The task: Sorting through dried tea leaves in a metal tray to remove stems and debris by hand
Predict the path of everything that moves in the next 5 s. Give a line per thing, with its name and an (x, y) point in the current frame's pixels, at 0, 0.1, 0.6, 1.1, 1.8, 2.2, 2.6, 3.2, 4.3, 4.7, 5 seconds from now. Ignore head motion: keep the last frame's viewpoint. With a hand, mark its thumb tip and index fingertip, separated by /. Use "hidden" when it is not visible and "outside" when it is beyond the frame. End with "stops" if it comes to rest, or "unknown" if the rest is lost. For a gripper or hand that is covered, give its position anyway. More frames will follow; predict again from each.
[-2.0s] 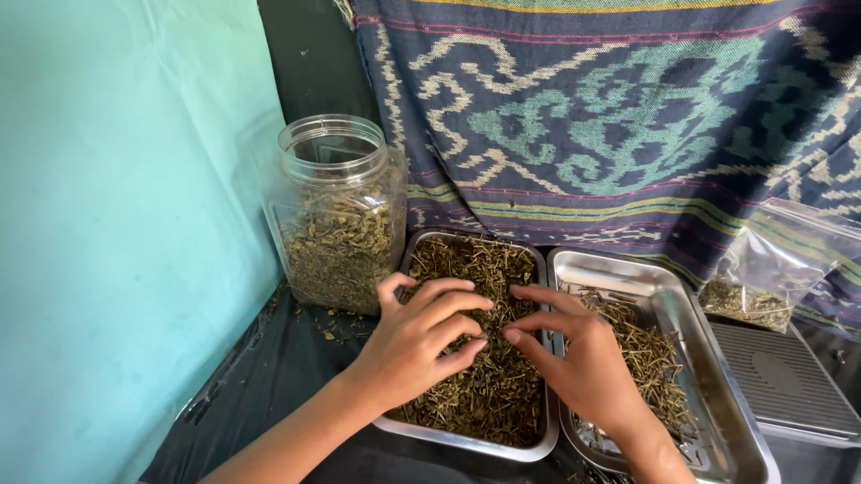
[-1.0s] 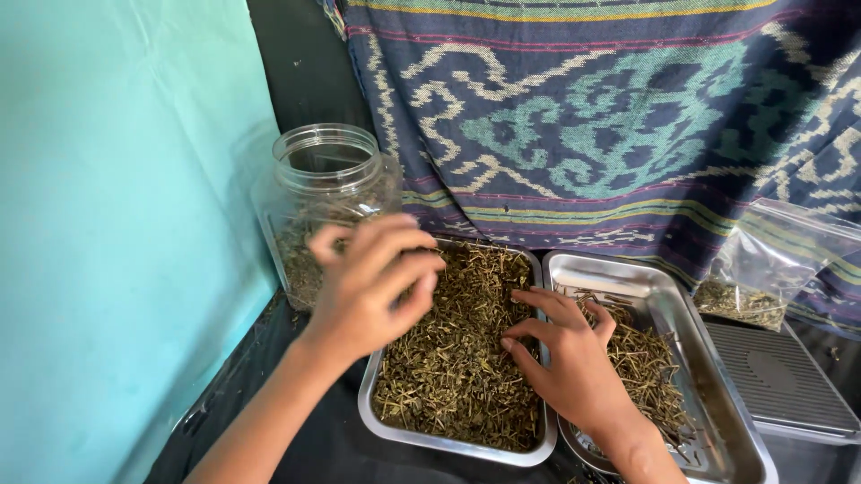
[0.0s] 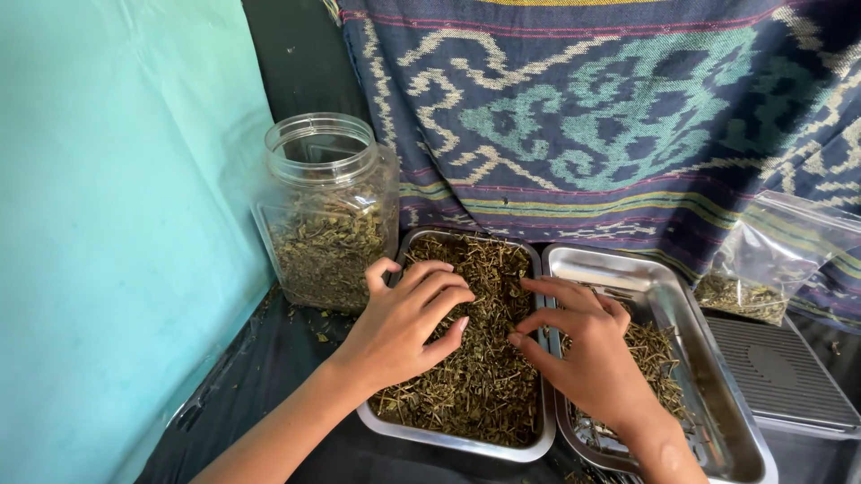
dried tea leaf piece: hidden hidden (518, 356) (507, 354) (343, 151) hidden hidden hidden hidden hidden hidden
left hand: (467, 318)/(469, 301) (466, 318)/(467, 299) (469, 323)/(473, 303) (506, 360)/(497, 357) (333, 155)/(330, 165) (359, 191)/(380, 192) (427, 365)/(389, 378) (459, 314)/(447, 319) (449, 309)/(442, 312) (450, 308)/(442, 312) (446, 304)/(440, 305)
right hand: (514, 342)/(516, 342) (521, 355)/(523, 362) (519, 364)/(520, 370) (503, 362)/(496, 364) (508, 344)/(497, 339) (514, 341)/(508, 330) (513, 345)/(512, 334) (498, 418)/(501, 345) (508, 367)/(512, 355) (506, 349)/(506, 349) (461, 400)/(458, 382)

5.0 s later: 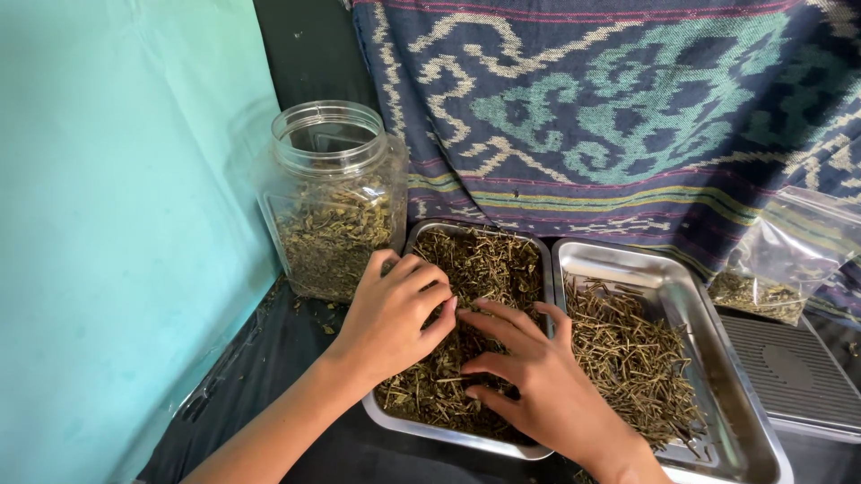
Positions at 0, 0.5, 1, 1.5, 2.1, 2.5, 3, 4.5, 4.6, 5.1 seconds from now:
dried tea leaf piece: hidden hidden hidden hidden (511, 349) (498, 335) hidden hidden hidden hidden
thin tea stem: hidden hidden hidden hidden hidden hidden hidden (502, 356) (505, 352) (504, 338)
left hand: (455, 298)/(449, 299) (470, 313)/(470, 309) (462, 303)/(458, 301) (464, 306)/(460, 306) (504, 352)/(506, 339) (496, 338)/(499, 319) (333, 174)/(327, 186) (495, 355)/(499, 341) (499, 354)/(501, 345) (492, 335)/(491, 330)
right hand: (469, 396)/(467, 377) (523, 339)/(523, 333) (583, 317)/(586, 303) (523, 356)/(520, 363) (510, 346)/(506, 354) (518, 336)/(502, 332) (514, 342)/(518, 345) (503, 365)/(505, 366) (508, 360)/(510, 364) (509, 351)/(506, 343)

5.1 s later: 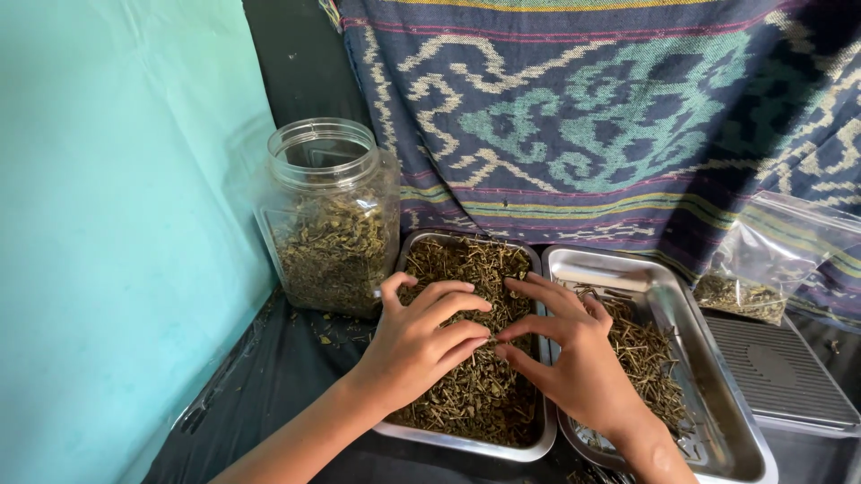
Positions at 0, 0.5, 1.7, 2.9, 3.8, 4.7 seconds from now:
left hand: (482, 338)/(480, 333) (459, 313)/(461, 309) (463, 321)/(464, 317) (465, 324)/(463, 322) (465, 336)/(461, 332) (480, 338)/(474, 333)
right hand: (499, 354)/(496, 346) (581, 315)/(582, 307) (503, 344)/(501, 340) (486, 359)/(486, 354) (497, 348)/(493, 343) (490, 345)/(487, 336)

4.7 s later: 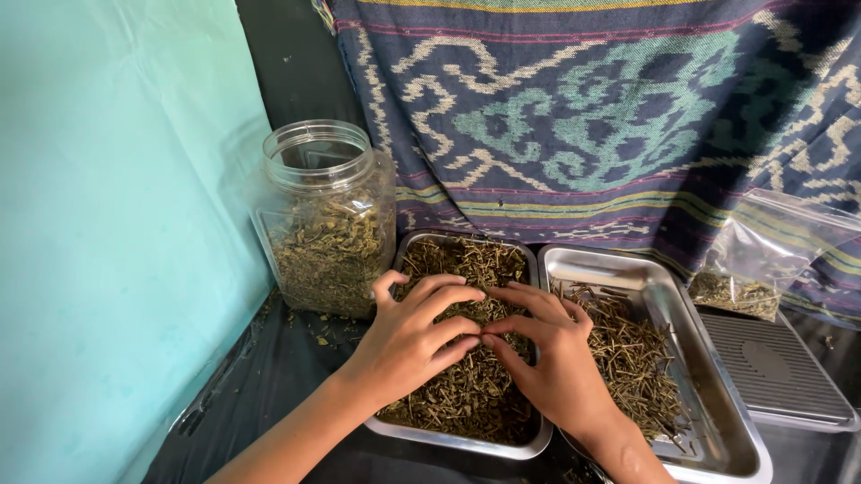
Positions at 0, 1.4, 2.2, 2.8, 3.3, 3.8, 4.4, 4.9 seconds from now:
dried tea leaf piece: hidden hidden hidden hidden hidden hidden (499, 346) (431, 246)
left hand: (476, 337)/(470, 332) (455, 287)/(460, 278) (473, 326)/(474, 316) (490, 334)/(487, 334) (480, 327)/(474, 327) (488, 341)/(484, 326) (494, 346)/(490, 345) (430, 238)/(423, 245)
right hand: (486, 344)/(483, 335) (494, 341)/(476, 306) (499, 343)/(495, 339) (495, 339)/(489, 335) (512, 360)/(504, 345) (513, 348)/(506, 344) (500, 351)/(496, 350) (503, 343)/(504, 339)

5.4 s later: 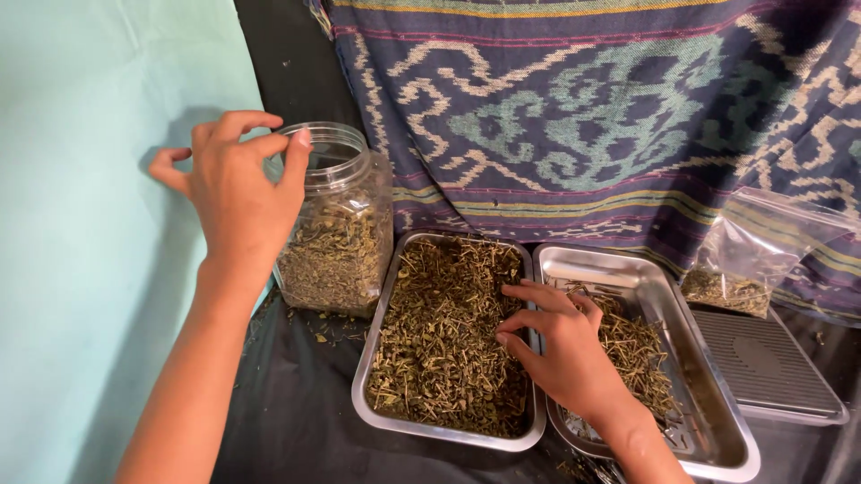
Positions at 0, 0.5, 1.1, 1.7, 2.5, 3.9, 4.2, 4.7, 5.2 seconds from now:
left hand: (304, 131)/(304, 155) (453, 318)/(444, 310) (438, 371)/(436, 365) (465, 351)/(460, 345) (384, 227)/(378, 223) (453, 321)/(454, 312) (455, 332)/(452, 324) (457, 326)/(452, 329) (464, 334)/(458, 328)
right hand: (502, 340)/(498, 341) (492, 342)/(501, 343) (496, 340)/(498, 341) (472, 359)/(476, 353) (481, 348)/(484, 349) (465, 371)/(466, 354) (494, 347)/(489, 342) (523, 314)/(526, 305) (488, 334)/(491, 319)

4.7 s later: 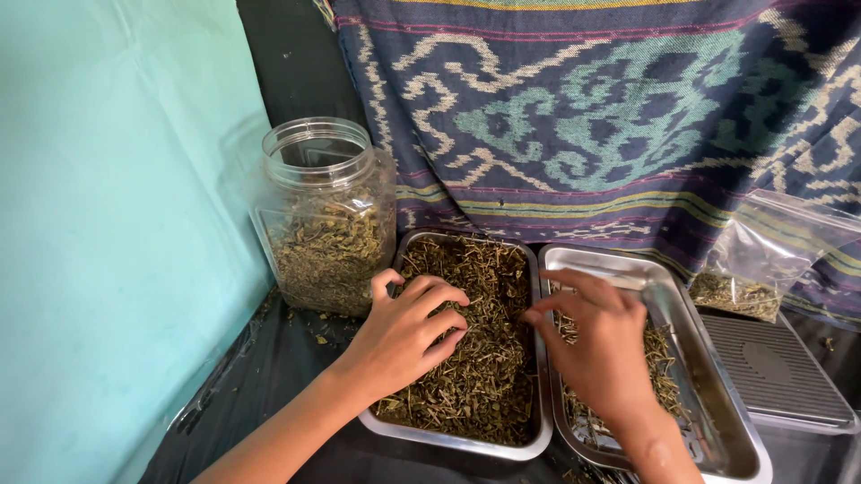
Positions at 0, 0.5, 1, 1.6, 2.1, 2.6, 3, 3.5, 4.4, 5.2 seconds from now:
thin tea stem: hidden (495, 330) (522, 313) hidden hidden hidden hidden hidden hidden hidden
thin tea stem: hidden hidden hidden hidden (466, 353) (521, 310) hidden hidden hidden hidden
left hand: (463, 330)/(458, 332) (471, 337)/(464, 331) (466, 322)/(465, 326) (459, 318)/(462, 317) (464, 324)/(461, 321) (459, 322)/(465, 322) (460, 322)/(464, 325) (462, 327)/(465, 327) (466, 331)/(467, 330) (484, 343)/(485, 329)
right hand: (531, 318)/(534, 308) (495, 338)/(499, 323) (536, 332)/(533, 313) (483, 361)/(480, 337) (474, 361)/(470, 357) (532, 322)/(529, 311) (572, 308)/(576, 297) (489, 355)/(484, 344) (489, 351)/(485, 342) (487, 341)/(481, 338)

